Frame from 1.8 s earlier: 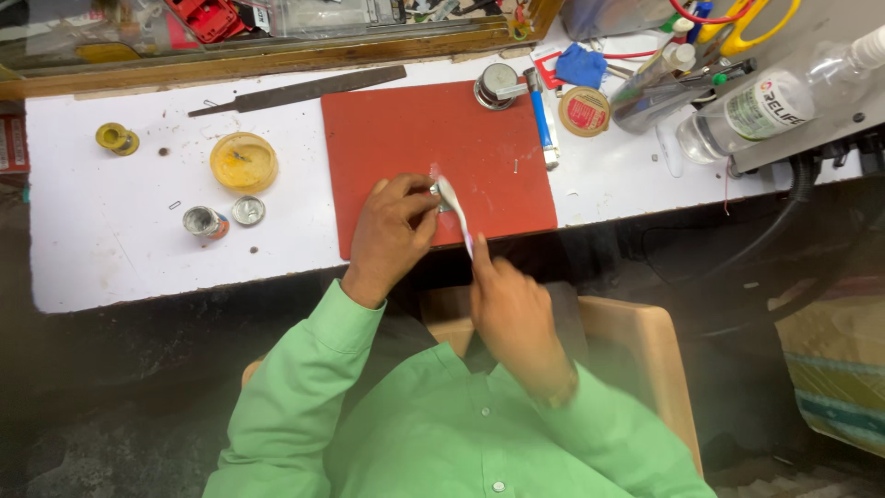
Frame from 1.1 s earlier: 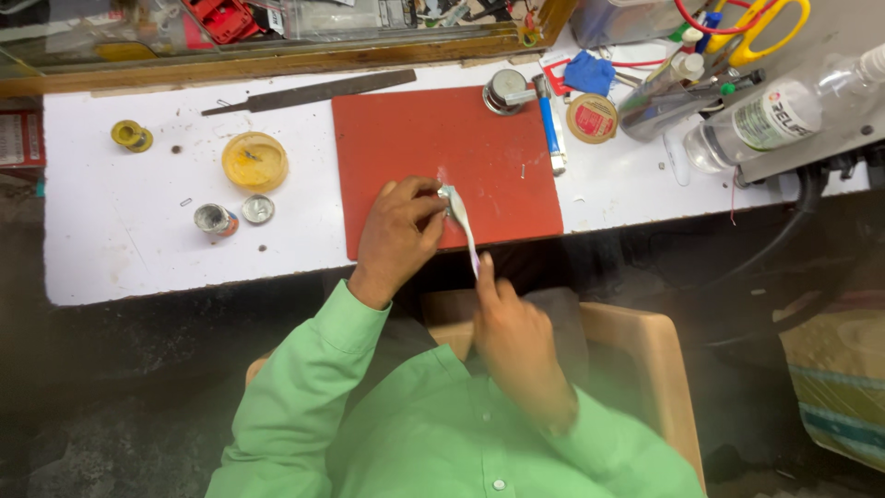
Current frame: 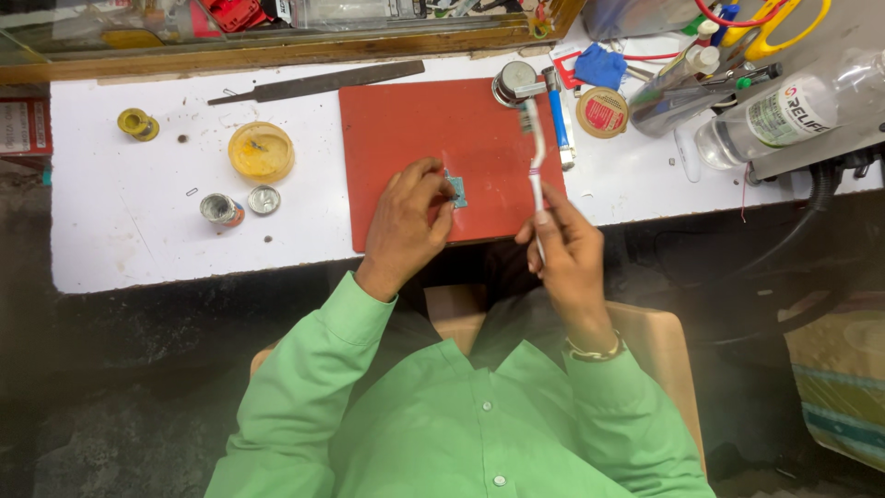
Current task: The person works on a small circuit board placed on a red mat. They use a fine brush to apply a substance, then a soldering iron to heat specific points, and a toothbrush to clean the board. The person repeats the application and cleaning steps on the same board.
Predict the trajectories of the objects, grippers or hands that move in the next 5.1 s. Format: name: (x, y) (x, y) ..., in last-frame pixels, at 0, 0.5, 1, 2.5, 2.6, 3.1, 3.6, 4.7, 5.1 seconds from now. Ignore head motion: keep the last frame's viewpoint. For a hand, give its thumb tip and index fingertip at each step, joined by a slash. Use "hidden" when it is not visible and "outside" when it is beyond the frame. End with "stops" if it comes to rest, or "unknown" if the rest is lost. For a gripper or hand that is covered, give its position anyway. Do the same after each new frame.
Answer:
purple and white toothbrush: (534, 172) (523, 133) (516, 126) (598, 128) stops
small open metal canister: (221, 210) (221, 210) (221, 210) (221, 210) (221, 210) (221, 210) (221, 210) (174, 220) (245, 212)
left hand: (448, 206)/(445, 192) (448, 210)/(446, 180) (448, 214)/(447, 186) (453, 213)/(447, 179) (452, 210)/(446, 181) (445, 201)/(443, 196) (405, 247)/(403, 243) (197, 215)/(175, 218) (257, 209)/(223, 201)
right hand: (534, 215)/(532, 185) (491, 186)/(491, 175) (503, 176)/(496, 156) (642, 182)/(632, 174) (648, 191)/(638, 192) (641, 222)/(633, 218) (600, 203)/(607, 206) (746, 214)/(761, 213) (740, 218)/(746, 217)

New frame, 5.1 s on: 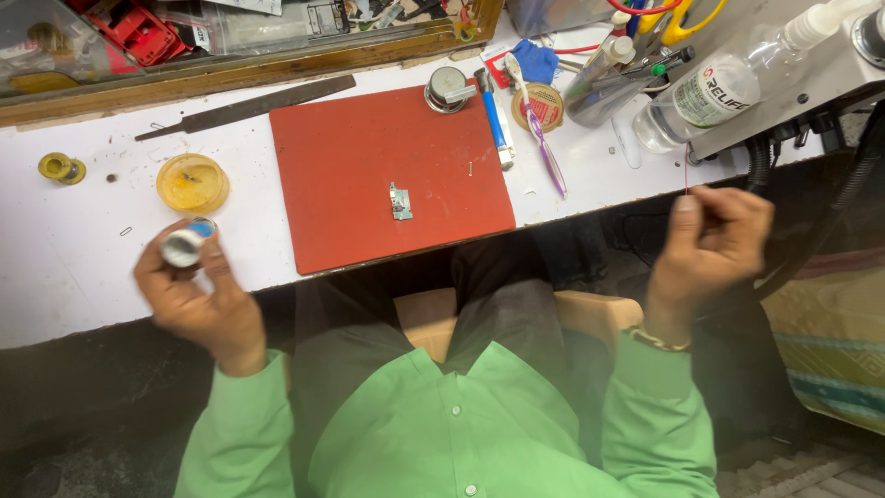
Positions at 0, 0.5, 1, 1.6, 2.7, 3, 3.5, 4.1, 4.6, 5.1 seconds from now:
small open metal canister: (185, 245) (250, 198) (252, 194) (273, 202) (286, 202) (293, 203) (117, 194) stops
round tub of yellow flux: (192, 184) (192, 184) (192, 184) (192, 184) (192, 184) (192, 184) (192, 184) (192, 184) (244, 180) (375, 220)
silver craft knife: hidden hidden hidden hidden hidden (741, 111) (520, 229) (534, 206) (526, 227) (461, 251)
left hand: (206, 238)/(170, 234) (273, 199)/(249, 189) (274, 195)/(243, 175) (303, 204)/(277, 192) (318, 203)/(289, 191) (322, 206)/(289, 186) (151, 190)/(113, 179) (250, 180)/(147, 147) (297, 200)/(201, 148) (419, 244)/(358, 194)
right hand: (688, 198)/(693, 196) (564, 192)/(570, 179) (668, 77)/(695, 53) (655, 79)/(670, 69) (736, 28)/(747, 22) (735, 91)/(746, 79) (525, 202)/(516, 180) (548, 199)/(517, 183) (516, 232)/(511, 209) (436, 245)/(436, 223)

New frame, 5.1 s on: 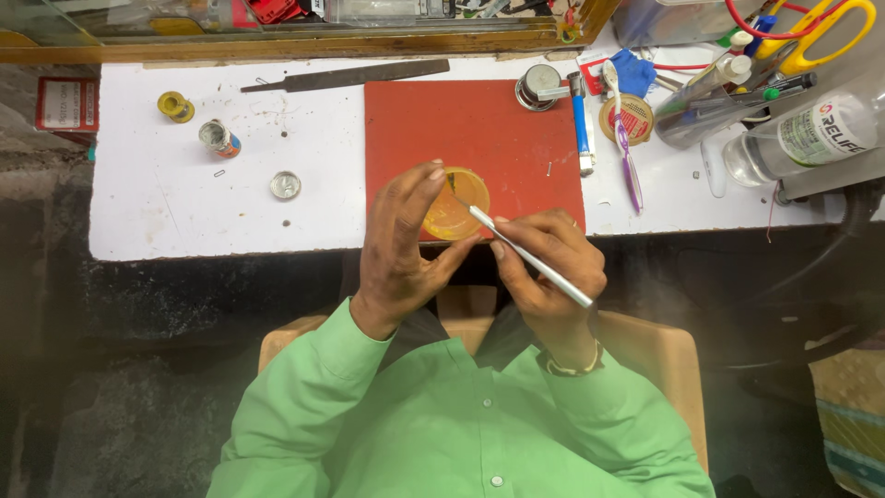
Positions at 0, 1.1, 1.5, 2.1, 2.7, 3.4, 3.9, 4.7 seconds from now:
round tub of yellow flux: (454, 203) (304, 135) (296, 145) stops
silver craft knife: (523, 250) (571, 229) (543, 226) (529, 238) stops
left hand: (479, 237)/(439, 175) (339, 150)/(277, 108) (406, 185)/(381, 156) (471, 215)/(472, 198) unknown
right hand: (498, 240)/(504, 218) (553, 225)/(556, 209) (528, 220)/(536, 211) (517, 228)/(521, 216) (519, 233)/(521, 224) (525, 236)/(515, 225) (520, 239)/(511, 230) (521, 232)/(512, 223)

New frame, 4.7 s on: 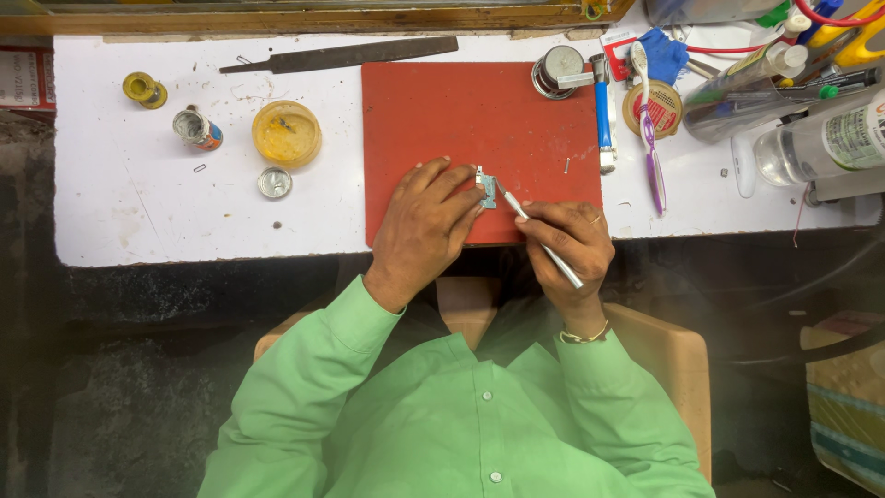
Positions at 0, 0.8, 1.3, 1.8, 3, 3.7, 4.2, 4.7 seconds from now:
silver craft knife: (536, 234) (541, 243) (541, 247) (542, 247) (544, 231) (541, 231) (541, 233) (572, 229)
right hand: (529, 226)/(521, 219) (530, 237)/(523, 229) (530, 242)/(524, 235) (526, 243)/(523, 238) (535, 227)/(527, 220) (527, 228)/(520, 222) (529, 230)/(521, 227) (547, 221)/(555, 210)

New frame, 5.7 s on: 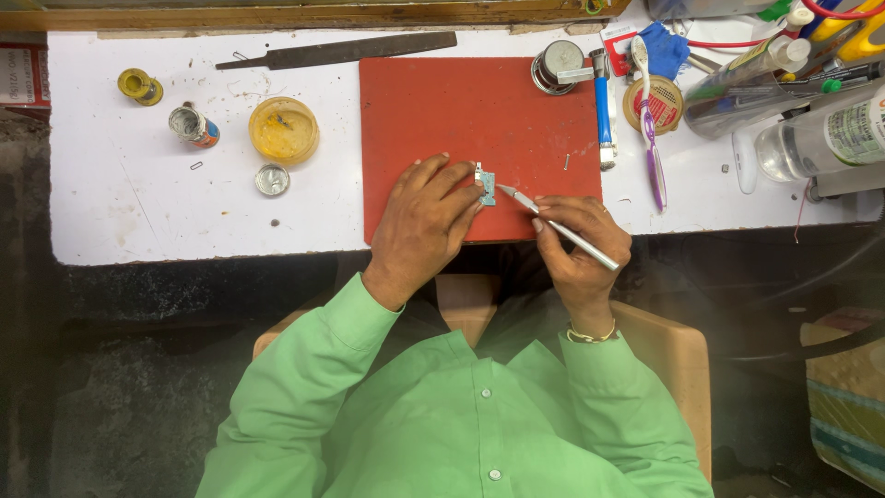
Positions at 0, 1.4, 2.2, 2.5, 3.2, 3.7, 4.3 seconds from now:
silver craft knife: (556, 225) (540, 227) (538, 229) (539, 229) (533, 231) (580, 208) (569, 170)
right hand: (538, 217)/(543, 209) (529, 222)/(524, 217) (527, 225)/(520, 222) (527, 226)/(521, 223) (523, 226)/(517, 229) (555, 202)/(567, 190) (555, 170)/(571, 162)

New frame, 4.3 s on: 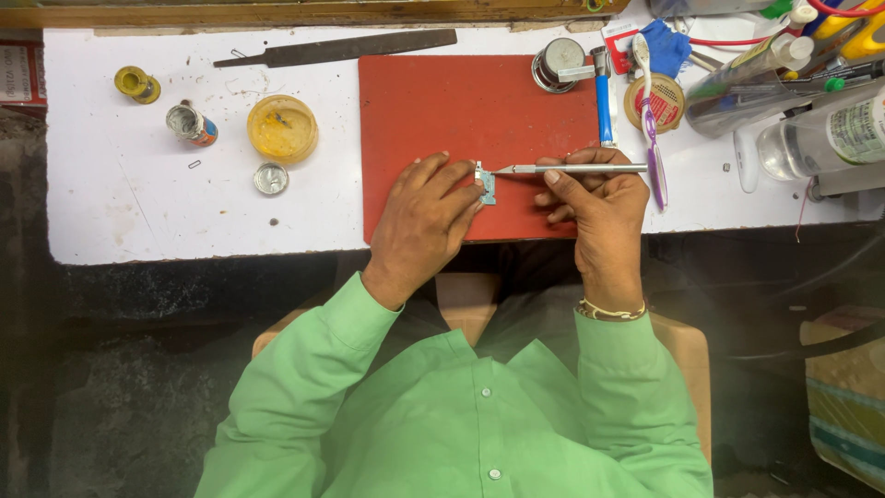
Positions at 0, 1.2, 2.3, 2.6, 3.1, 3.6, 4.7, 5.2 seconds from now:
silver craft knife: (570, 169) (570, 173) (571, 181) (575, 181) (570, 172) (567, 168) (600, 164) (382, 146)
left hand: (477, 206)/(480, 187) (479, 206)/(481, 187) (479, 206)/(482, 185) (478, 206)/(480, 186) (479, 207)/(480, 186) (480, 207)/(481, 186) (464, 197)/(458, 163) (346, 152)/(236, 89)
right hand: (555, 169)/(571, 161) (553, 174)/(571, 166) (553, 182)/(573, 171) (556, 179)/(576, 170) (553, 171)/(583, 146) (551, 169)/(590, 134) (577, 158)/(604, 153) (368, 149)/(369, 132)

